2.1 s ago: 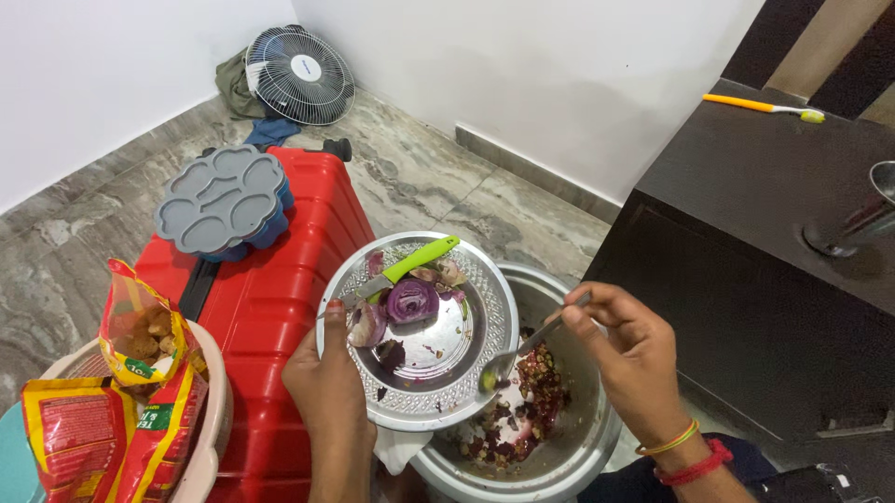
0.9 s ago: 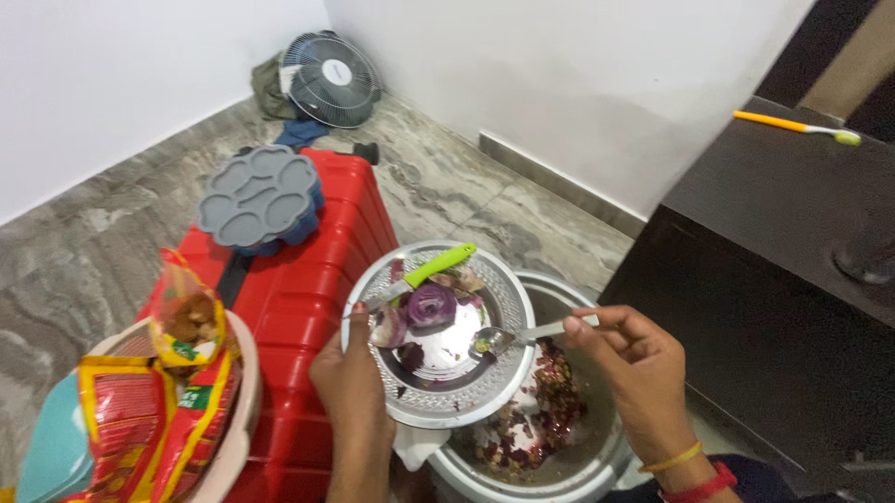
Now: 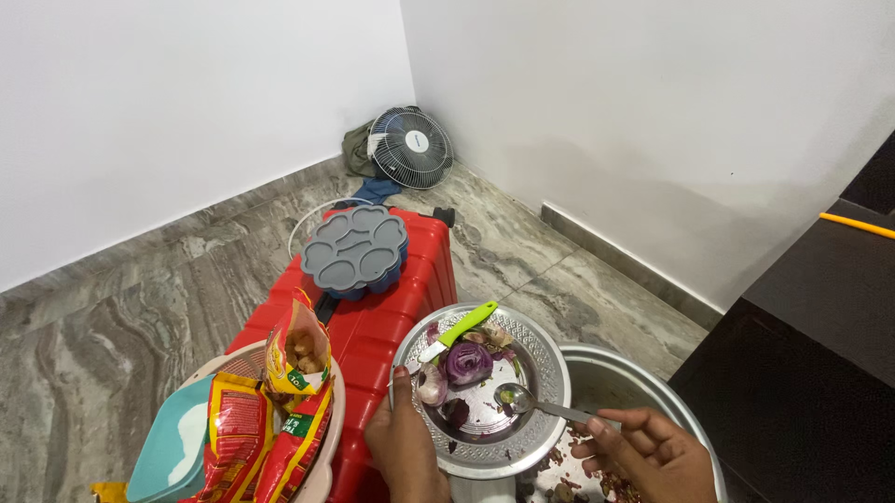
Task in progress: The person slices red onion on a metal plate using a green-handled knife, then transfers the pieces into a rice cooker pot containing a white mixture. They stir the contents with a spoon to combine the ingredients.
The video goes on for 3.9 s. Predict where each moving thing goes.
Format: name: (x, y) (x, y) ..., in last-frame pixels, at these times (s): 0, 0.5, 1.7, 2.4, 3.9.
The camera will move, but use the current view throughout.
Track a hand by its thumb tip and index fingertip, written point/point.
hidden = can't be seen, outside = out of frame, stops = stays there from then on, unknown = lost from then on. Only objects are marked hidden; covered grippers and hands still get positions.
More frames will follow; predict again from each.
round steel plate with onion and knife: (480, 390) (470, 376) outside outside outside
steel spoon: (545, 407) (558, 399) outside outside outside
left hand: (400, 375)/(427, 371) (393, 375)/(416, 367) outside outside outside
right hand: (604, 421)/(601, 422) (620, 411)/(612, 412) (797, 479)/(781, 472) outside outside

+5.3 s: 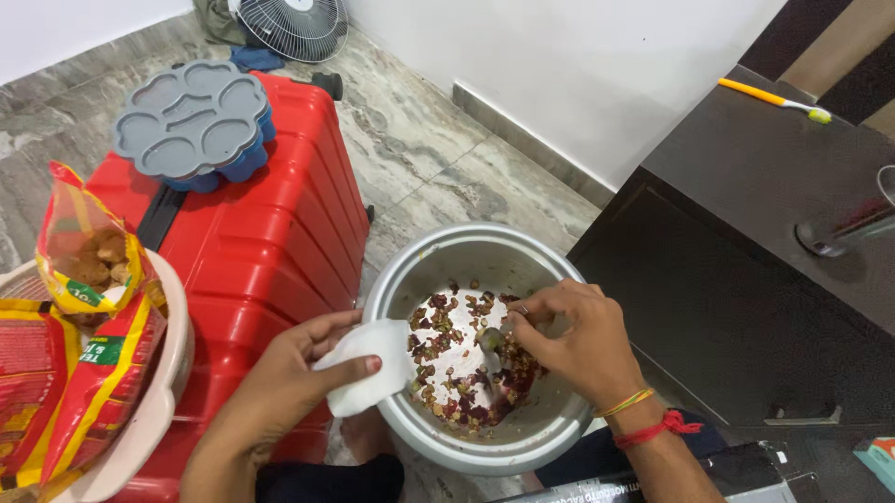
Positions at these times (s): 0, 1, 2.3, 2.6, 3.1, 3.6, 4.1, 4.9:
steel spoon: (503, 335) (509, 305) (519, 311) (505, 360) (503, 362) (481, 372) (466, 363) (456, 365)
folded white tissue paper: (368, 366) (379, 353) stops
left hand: (374, 362)/(364, 322) (391, 342)/(357, 273) (387, 343)/(365, 276) stops
right hand: (517, 324)/(519, 316) (520, 310)/(522, 296) (525, 310)/(529, 298) (521, 335)/(529, 328) (522, 332)/(523, 318) (491, 365)/(490, 355) (484, 352)/(483, 345) (478, 358)/(476, 351)

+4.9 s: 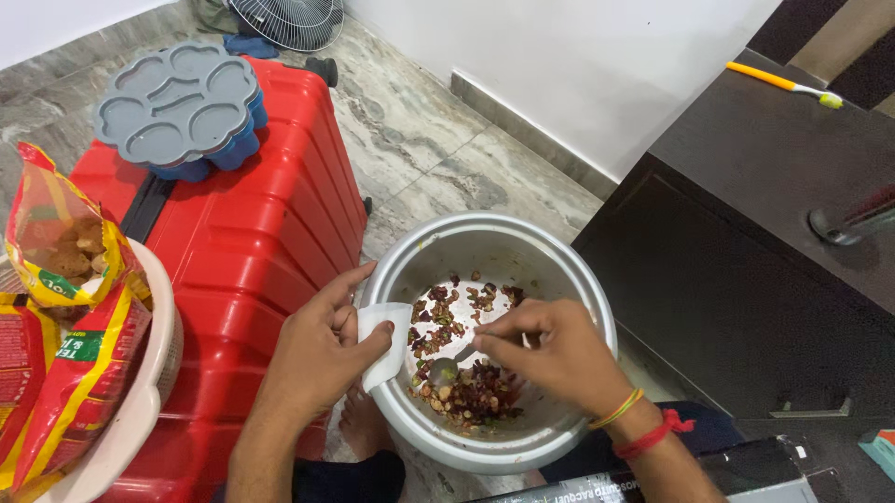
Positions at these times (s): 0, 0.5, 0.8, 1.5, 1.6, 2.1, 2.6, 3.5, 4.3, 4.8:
steel spoon: (463, 355) (467, 360) (462, 359) (522, 336) (523, 334) (496, 367) (470, 372) (455, 381) (491, 335) (500, 296)
right hand: (486, 348)/(483, 341) (489, 359)/(485, 347) (484, 351)/(485, 347) (535, 312)/(551, 301) (530, 318)/(543, 309) (499, 361)/(510, 354) (485, 362)/(486, 357) (472, 377)/(478, 381) (502, 334)/(512, 339) (521, 295)/(524, 282)

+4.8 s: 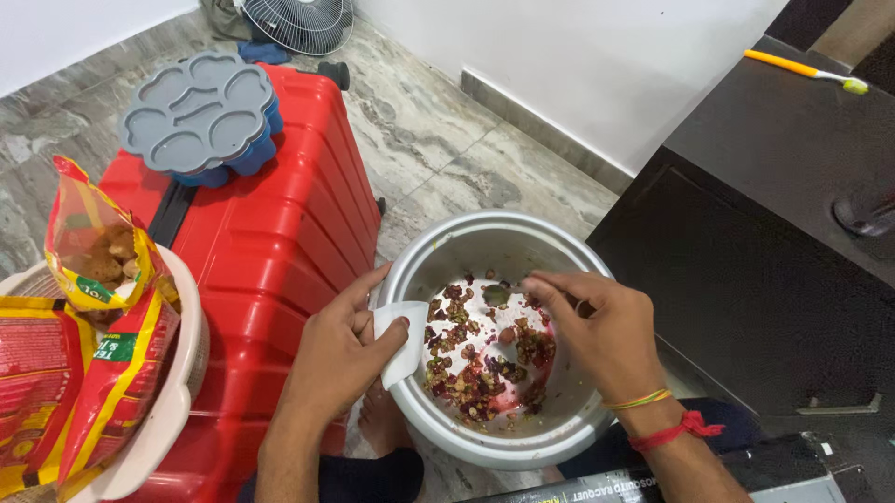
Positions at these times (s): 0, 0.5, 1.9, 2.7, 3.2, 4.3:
steel spoon: (512, 291) (519, 313) (478, 361) (484, 365) (502, 335) (484, 328)
right hand: (534, 289)/(535, 276) (527, 294)/(533, 292) (480, 348)/(479, 355) (484, 352)/(483, 356) (511, 304)/(500, 311) (513, 310)/(512, 300)

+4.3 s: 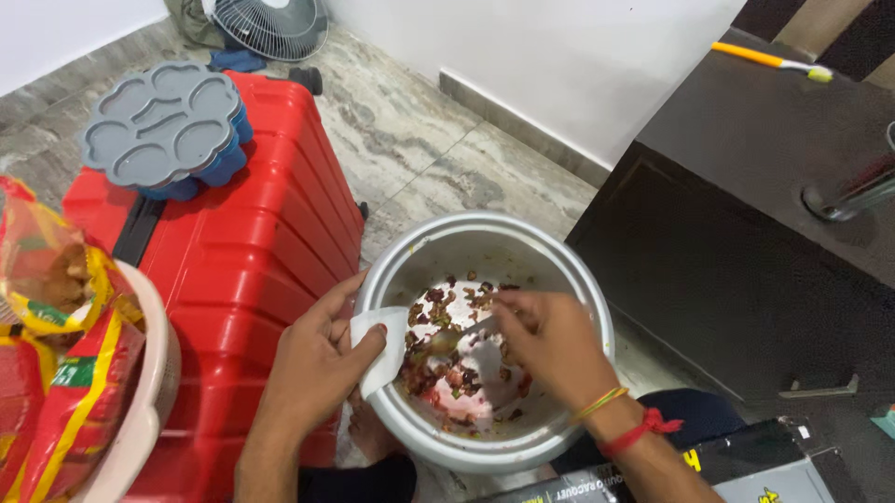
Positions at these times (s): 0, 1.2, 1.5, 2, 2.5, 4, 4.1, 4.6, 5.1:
steel spoon: (468, 330) (450, 336) (444, 354) (467, 360) (498, 353) (465, 364) (459, 334) (472, 378) (457, 330)
right hand: (496, 311)/(495, 300) (469, 340)/(461, 324) (465, 348)/(457, 346) (463, 338)/(486, 372) (495, 293)/(500, 337) (476, 347)/(475, 346) (480, 329)/(477, 325) (481, 376)/(472, 371) (480, 345)/(468, 330)

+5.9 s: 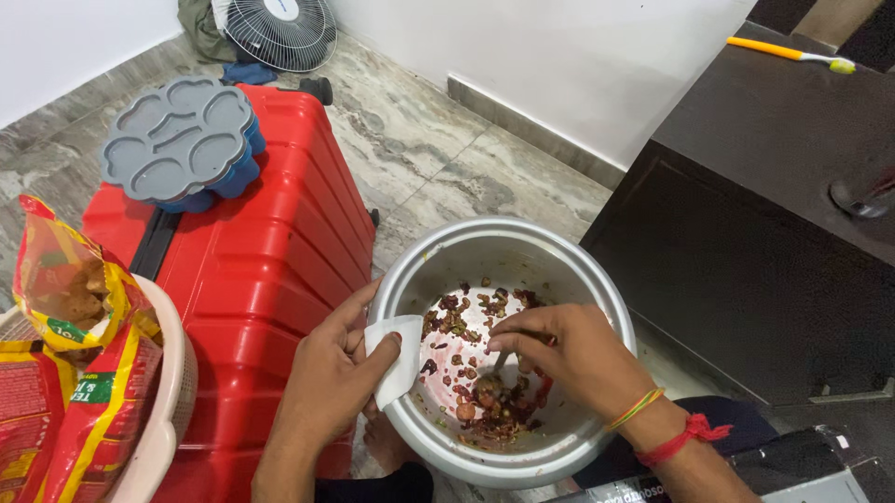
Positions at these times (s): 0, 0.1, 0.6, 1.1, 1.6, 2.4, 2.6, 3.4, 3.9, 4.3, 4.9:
steel spoon: (499, 362) (498, 358) (504, 376) (491, 370) (476, 372) (472, 364) (468, 386) (536, 312) (488, 372) (484, 389) (503, 318)
right hand: (496, 346)/(498, 345) (492, 343)/(492, 332) (486, 361)/(506, 369) (483, 348)/(501, 360) (478, 354)/(486, 352) (478, 352)/(481, 356) (466, 364)/(473, 375) (534, 304)/(542, 306) (495, 364)/(503, 374) (496, 379)/(505, 389) (510, 306)/(516, 322)

